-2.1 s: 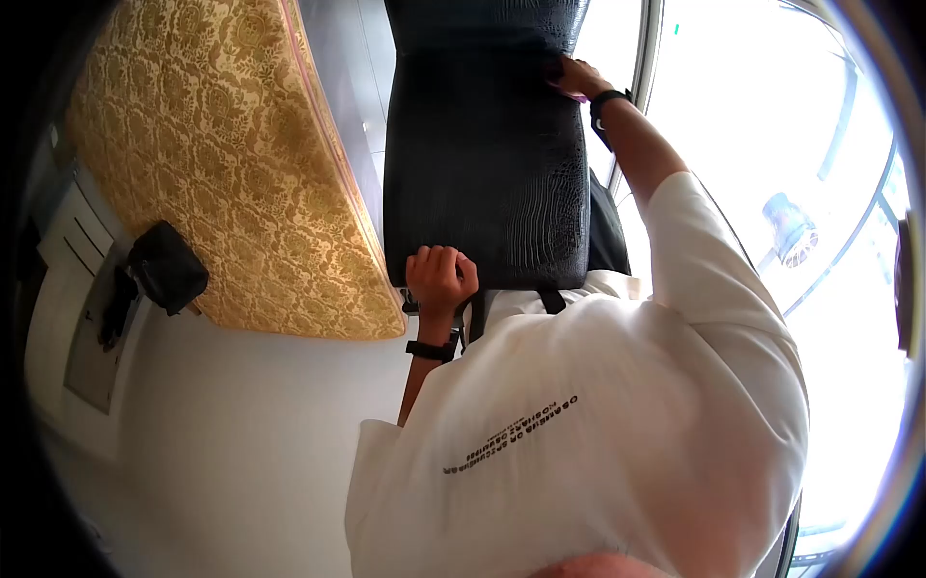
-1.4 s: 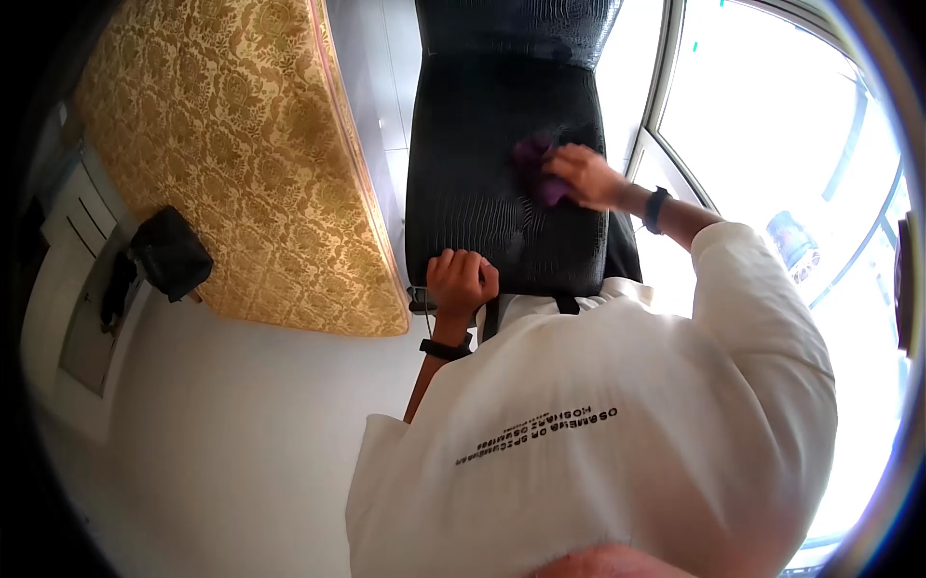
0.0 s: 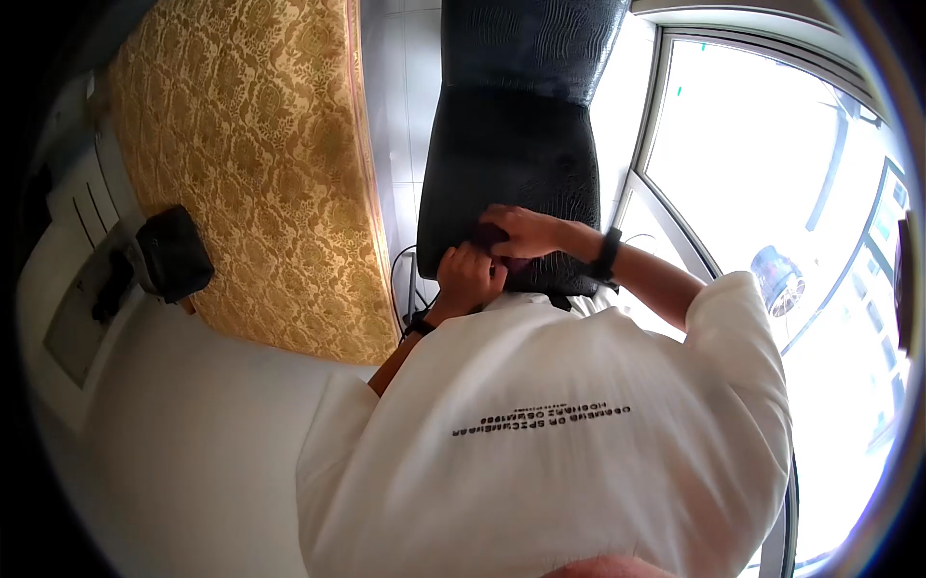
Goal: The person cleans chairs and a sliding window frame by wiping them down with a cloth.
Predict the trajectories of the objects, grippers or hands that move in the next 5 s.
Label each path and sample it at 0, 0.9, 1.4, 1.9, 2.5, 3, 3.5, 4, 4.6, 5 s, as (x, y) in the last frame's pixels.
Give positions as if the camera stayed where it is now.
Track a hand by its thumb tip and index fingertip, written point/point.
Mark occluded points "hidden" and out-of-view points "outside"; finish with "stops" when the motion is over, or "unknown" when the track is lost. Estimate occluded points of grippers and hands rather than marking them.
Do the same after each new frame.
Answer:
purple cloth: (495, 243) (475, 197) (465, 250) (462, 210) (467, 237) (550, 241) (589, 228) (482, 184) (558, 229) (463, 202)
black leather high-back chair: (514, 123) (518, 124) (520, 131) (521, 132) (521, 126) (519, 101) (527, 64) (534, 35) (535, 31) (537, 18)
left hand: (498, 260)/(489, 269) (510, 274)/(501, 270) (455, 274)/(443, 246) (462, 238)/(448, 179) (459, 217)/(458, 183) (473, 212)/(470, 161) (460, 243)/(470, 159) (457, 218)/(467, 145) (553, 205)/(574, 176) (453, 144)/(422, 144)
right hand: (494, 253)/(478, 221) (465, 197)/(457, 172) (471, 272)/(465, 224) (470, 237)/(461, 202) (483, 256)/(481, 223) (519, 283)/(526, 238) (577, 251)/(586, 225) (488, 219)/(486, 170) (635, 248)/(655, 232) (576, 163)/(599, 143)

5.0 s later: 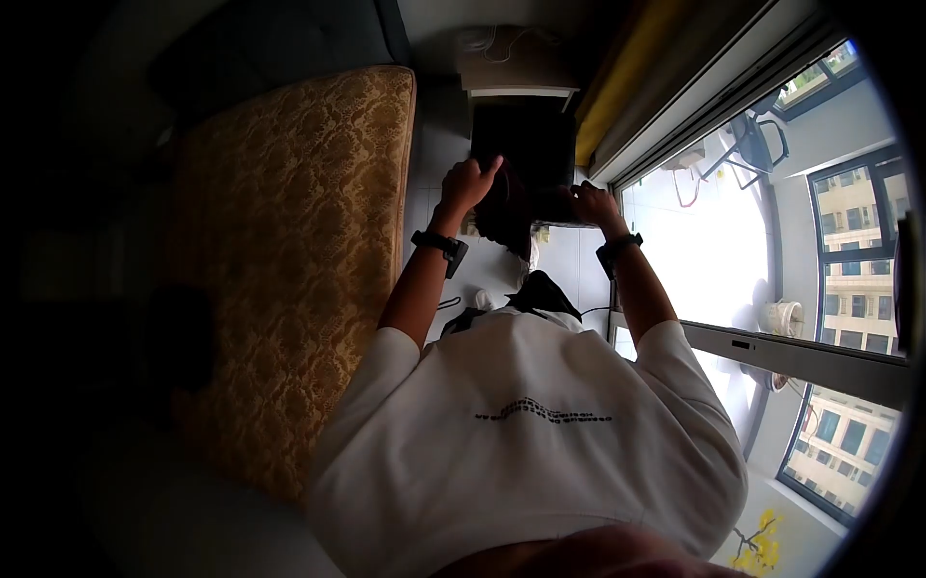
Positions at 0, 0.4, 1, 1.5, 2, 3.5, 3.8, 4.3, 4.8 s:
purple cloth: (503, 214) (491, 198) (529, 195) (536, 206) (522, 211) (581, 197) (590, 212) (616, 208) (655, 239)
black leather high-back chair: (527, 159) (526, 155) (534, 160) (528, 160) (528, 164) (567, 155) stops
left hand: (503, 164)/(481, 181) (551, 182)/(546, 165) (530, 222)/(529, 179) (526, 222)/(527, 191) (495, 219)/(510, 194) (590, 218)/(593, 201) (576, 229)/(589, 205) (609, 230)/(608, 201) (628, 238)/(636, 229)
right hand: (562, 196)/(572, 194) (567, 188)/(574, 191) (571, 189)/(578, 190) (564, 191)/(571, 192) (565, 199)/(574, 203) (588, 188)/(578, 180) (603, 224)/(599, 203) (629, 220)/(626, 204) (682, 255)/(681, 251)

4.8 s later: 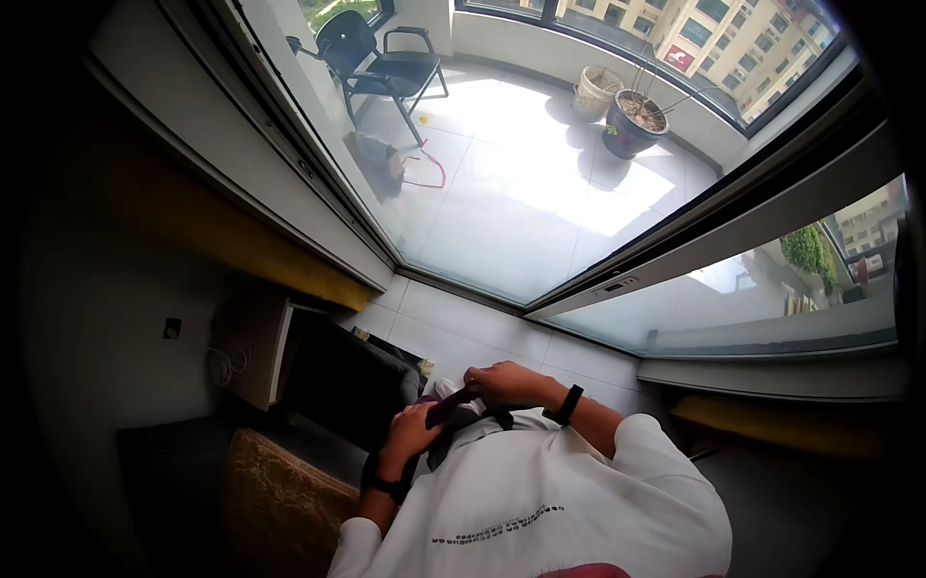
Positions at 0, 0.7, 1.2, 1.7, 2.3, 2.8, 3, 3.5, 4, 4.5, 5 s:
purple cloth: (450, 405) (600, 317) (755, 241) (665, 279) (735, 268) (746, 238) (730, 214) (666, 131) (636, 220) (489, 100) (390, 168)
left hand: (441, 427)/(435, 403) (567, 323)/(564, 310) (718, 237)/(751, 225) (640, 276)/(652, 258) (693, 289)/(699, 278) (724, 246)/(721, 204) (730, 241)/(729, 194) (678, 139)/(676, 95) (620, 231)/(641, 232) (490, 101)/(465, 61) (392, 153)/(375, 137)
right hand: (476, 391)/(471, 384) (639, 315)/(643, 306) (734, 264)/(778, 257) (653, 291)/(674, 278) (726, 266)/(745, 253) (736, 261)/(771, 246) (705, 256)/(739, 243) (683, 244)/(703, 226) (569, 253)/(571, 244) (607, 195)/(618, 158) (589, 145)/(597, 118)

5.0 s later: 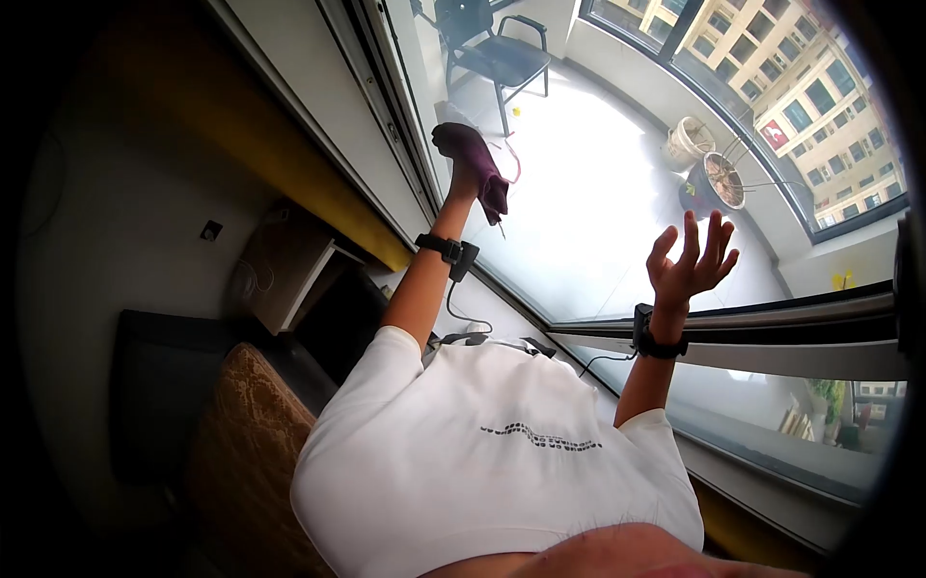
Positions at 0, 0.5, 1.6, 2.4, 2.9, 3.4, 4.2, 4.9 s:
purple cloth: (477, 162) (436, 127) (429, 108) (427, 149) (410, 117) (419, 130) (393, 160) (415, 148)
left hand: (483, 148)/(472, 127) (408, 110)/(415, 101) (429, 104)/(412, 88) (414, 125)/(407, 130) (402, 105)/(398, 107) (404, 99)/(386, 105) (404, 102)/(388, 90) (405, 95)/(400, 97)

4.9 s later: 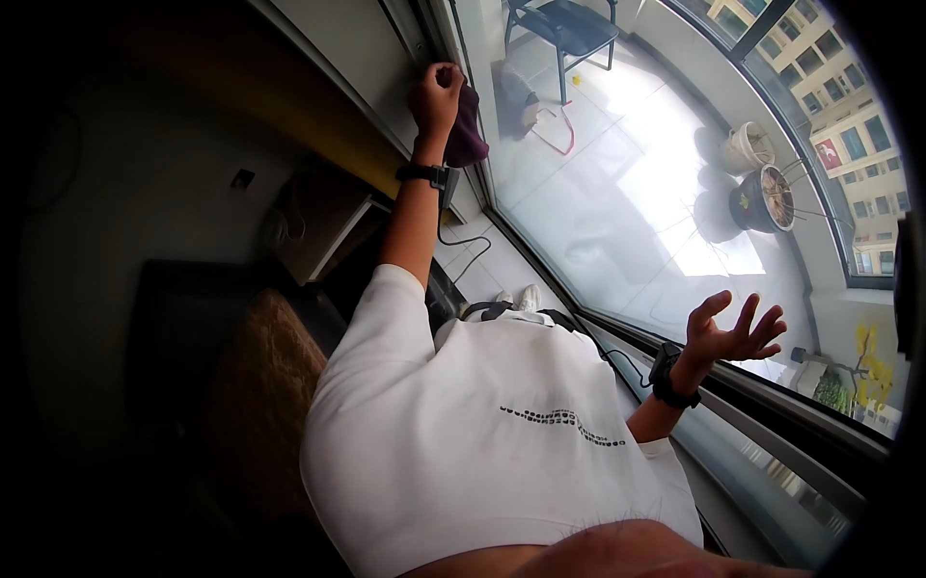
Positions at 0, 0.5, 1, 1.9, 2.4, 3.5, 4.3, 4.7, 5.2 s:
purple cloth: (464, 127) (465, 139) (469, 150) (483, 155) (465, 134) (472, 122) (503, 170) (536, 208) (526, 216)
sliding glass door panel: (651, 195) (651, 195) (651, 195) (651, 195) (643, 151) (623, 118) (675, 192) (683, 245) (684, 256)
left hand: (458, 67)/(451, 68) (457, 72)/(449, 72) (473, 100)/(453, 93) (453, 79)/(439, 80) (456, 75)/(433, 55) (462, 84)/(449, 66) (534, 158)/(527, 124) (572, 186)/(571, 157) (594, 218)/(596, 187)
right hand: (725, 291)/(755, 287) (723, 291)/(753, 286) (721, 282)/(747, 283) (535, 158)/(530, 143) (540, 149)/(535, 141) (576, 169)/(566, 159) (507, 207)/(511, 189) (544, 210)/(550, 213) (541, 253)/(554, 230)

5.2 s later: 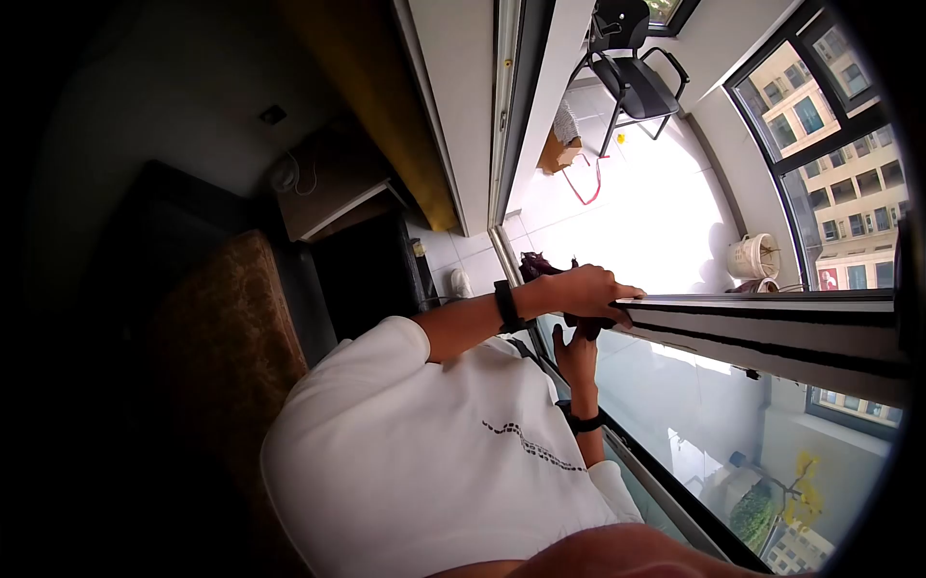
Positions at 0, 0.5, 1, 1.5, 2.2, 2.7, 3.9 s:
purple cloth: (557, 292) (576, 241) (535, 80) (504, 107) (504, 62) (549, 53) (510, 94)
sliding glass door panel: (702, 412) (779, 471) (779, 471) (779, 471) (779, 471) (779, 471) hidden
left hand: (628, 328)/(638, 294) (573, 231)/(568, 236) (509, 151)/(509, 126) (485, 155)/(475, 157) (494, 70)/(506, 58) (543, 86)/(551, 70) (494, 98)/(486, 111)
right hand: (556, 329)/(576, 311) (552, 256)/(556, 242) (520, 76)/(529, 68) (514, 90)/(525, 74) (539, 59)/(552, 41) (587, 42)/(597, 31) (517, 94)/(540, 63)

